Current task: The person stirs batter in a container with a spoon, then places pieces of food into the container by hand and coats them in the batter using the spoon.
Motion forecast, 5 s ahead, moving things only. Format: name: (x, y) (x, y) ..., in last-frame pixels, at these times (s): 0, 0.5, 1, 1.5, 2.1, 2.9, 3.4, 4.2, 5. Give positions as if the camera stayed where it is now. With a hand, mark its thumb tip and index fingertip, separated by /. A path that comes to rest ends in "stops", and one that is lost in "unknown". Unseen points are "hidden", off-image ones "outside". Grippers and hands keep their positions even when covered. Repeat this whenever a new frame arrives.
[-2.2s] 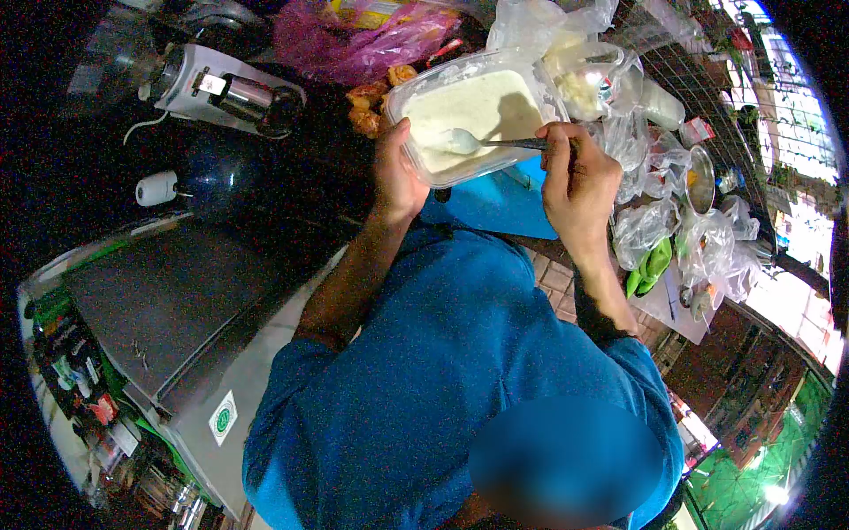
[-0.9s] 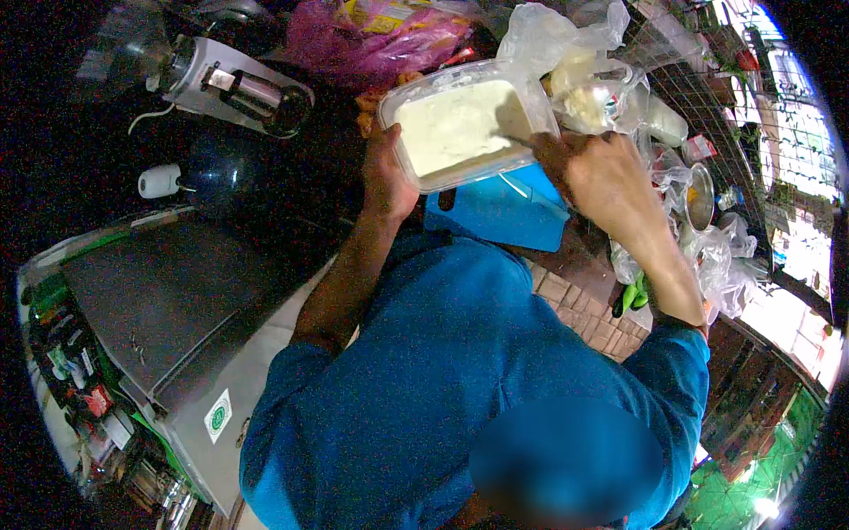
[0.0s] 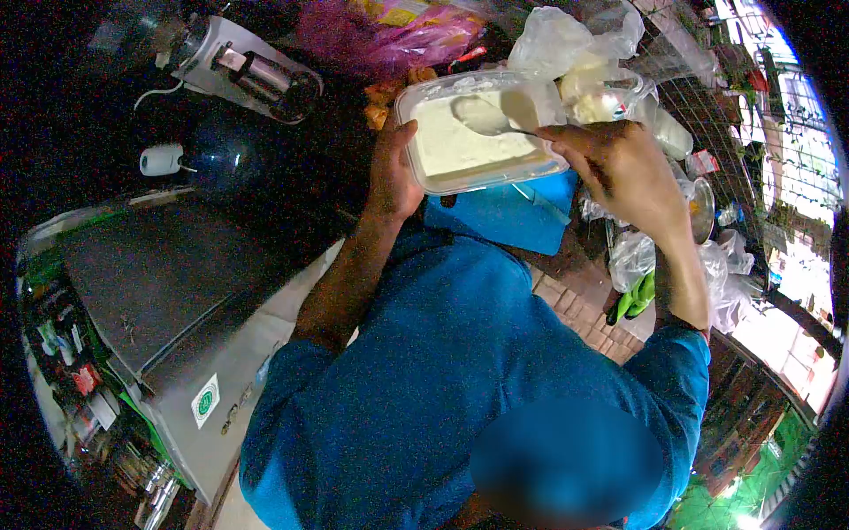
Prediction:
metal spoon: (504, 127) (489, 142) (503, 174) (502, 147) (492, 112) (497, 110) (502, 137) (522, 112) (479, 156)
left hand: (412, 123)/(425, 87) (417, 122)/(443, 95) (410, 123)/(440, 103) (409, 121)/(440, 103) (400, 116)/(430, 96) (389, 111)/(414, 85) (390, 117)/(414, 88) (411, 134)/(423, 92) (411, 132)/(419, 92)
right hand: (569, 150)/(551, 135) (553, 161)/(541, 148) (559, 165)/(542, 158) (565, 164)/(535, 142) (577, 162)/(541, 121) (576, 155)/(543, 124) (567, 151)/(556, 137) (585, 143)/(575, 125) (538, 160)/(528, 155)

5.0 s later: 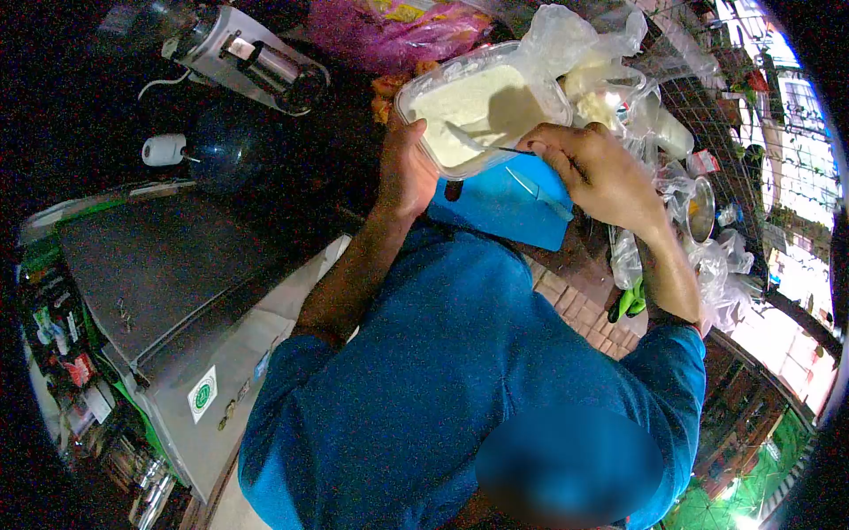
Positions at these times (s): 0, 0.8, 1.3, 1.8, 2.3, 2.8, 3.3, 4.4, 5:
metal spoon: (488, 146) (476, 164) (478, 143) (481, 155) (500, 120) (476, 158) (531, 110) (503, 119) (498, 118)
right hand: (547, 151)/(537, 146) (532, 167)/(511, 163) (538, 145)/(517, 142) (544, 161)/(521, 157) (561, 152)/(540, 128) (556, 214)/(519, 178) (591, 136)/(573, 117) (579, 147)/(557, 130) (558, 141)/(540, 129)

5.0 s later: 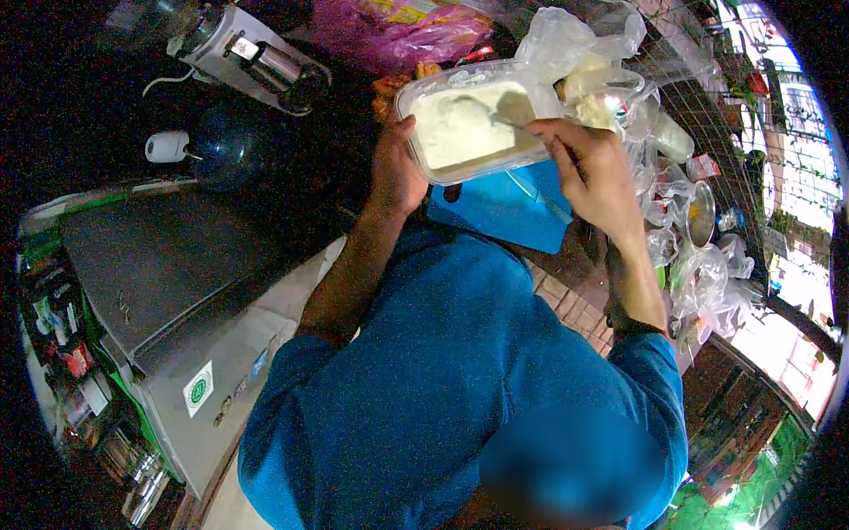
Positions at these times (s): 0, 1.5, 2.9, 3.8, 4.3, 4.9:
metal spoon: (497, 118) (505, 126) (527, 112) (529, 107) (487, 147) (538, 94)
right hand: (556, 141)/(539, 129) (575, 159)/(553, 147) (608, 135)/(586, 129) (579, 136)/(564, 121) (543, 151)/(527, 148) (615, 127)/(592, 114)

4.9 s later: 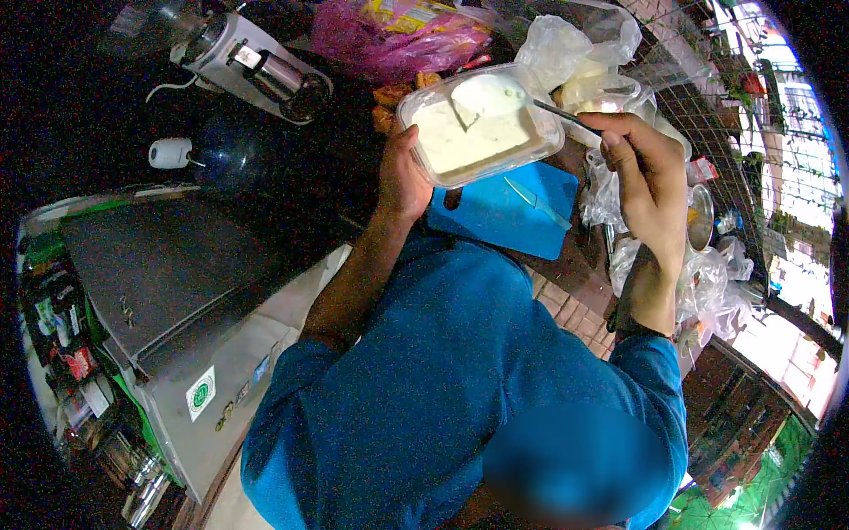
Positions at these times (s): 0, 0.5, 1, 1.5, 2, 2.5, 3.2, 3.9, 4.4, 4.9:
clear plastic batter container: (480, 125) (487, 135) (481, 137) (448, 196) (468, 184) (479, 178) stops
metal spoon: (532, 102) (516, 113) (513, 143) (482, 204) (507, 190) (502, 189) (508, 192) (537, 197) (514, 199) (489, 193)
stuffed fried tofu piece: hidden hidden hidden (422, 134) (422, 134) (422, 134) (438, 127) (491, 169) stops
left hand: (414, 127)/(433, 102) (421, 129)/(433, 100) (417, 132)/(428, 102) (402, 192)/(412, 180) (421, 176)/(418, 175) (427, 135)/(410, 111) (447, 132)/(439, 98) (484, 174)/(486, 143) (425, 173)/(416, 181) (412, 160)/(416, 173)
right hand: (607, 132)/(586, 120) (563, 130)/(547, 119) (575, 168)/(555, 150) (519, 222)/(509, 215) (533, 214)/(524, 202) (531, 210)/(525, 198) (533, 211)/(530, 198) (562, 211)/(557, 196) (540, 215)/(533, 202) (528, 208)/(520, 202)

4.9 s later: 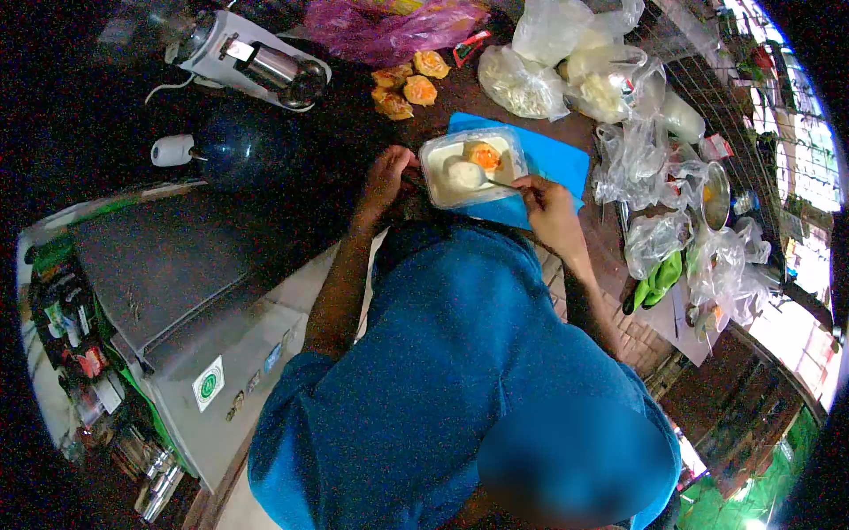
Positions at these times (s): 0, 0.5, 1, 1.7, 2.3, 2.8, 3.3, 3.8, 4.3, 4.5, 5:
metal spoon: (487, 180) (505, 159) (478, 189) (507, 154) (510, 158) (502, 173) (504, 166) (486, 166) (504, 162) (512, 165) (507, 174)
stuffed fried tofu piece: (484, 156) (484, 156) (484, 156) (484, 156) (484, 159) (464, 176) stops
right hand: (528, 194)/(520, 188) (552, 191)/(545, 170) (507, 196)/(505, 195) (544, 185)/(535, 168) (551, 181)/(546, 168) (543, 194)/(534, 183) (540, 182)/(535, 179) (523, 193)/(513, 178) (537, 187)/(528, 173) (543, 187)/(537, 178) (546, 183)/(541, 180)

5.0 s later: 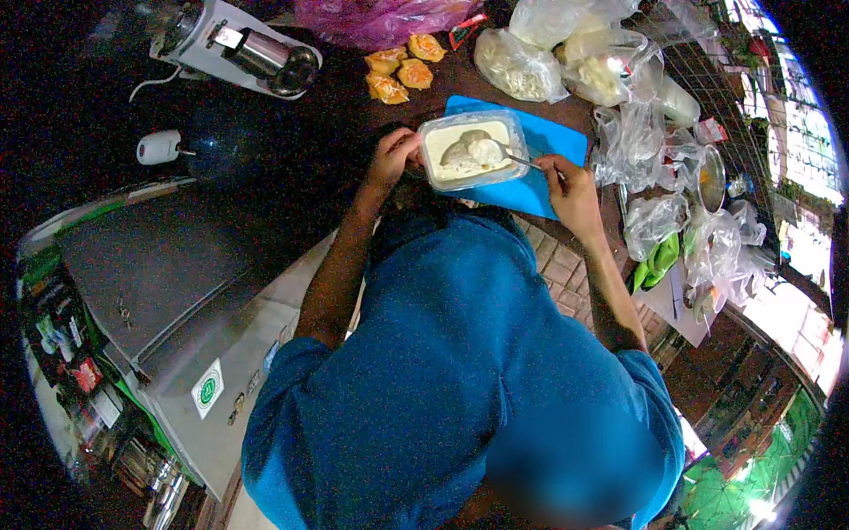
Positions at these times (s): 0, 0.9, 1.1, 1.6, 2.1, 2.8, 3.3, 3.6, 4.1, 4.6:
metal spoon: (508, 156) (499, 145) (492, 145) (478, 151) (495, 146) (498, 152) (484, 146) (498, 150) (488, 146) (491, 139)
left hand: (418, 136)/(421, 144) (418, 136)/(421, 144) (417, 135)/(421, 145) (417, 134)/(420, 144) (418, 136)/(421, 144) (417, 137)/(420, 144) (416, 138)/(417, 145) (417, 136)/(416, 144) (419, 153)/(421, 161) (421, 155)/(425, 161)
right hand: (548, 165)/(542, 162) (536, 154)/(531, 154) (534, 150)/(528, 148) (515, 173)/(506, 161) (535, 170)/(525, 157) (530, 149)/(526, 148) (521, 149)/(512, 144) (525, 144)/(520, 144) (519, 146)/(515, 144) (517, 135)/(513, 132)

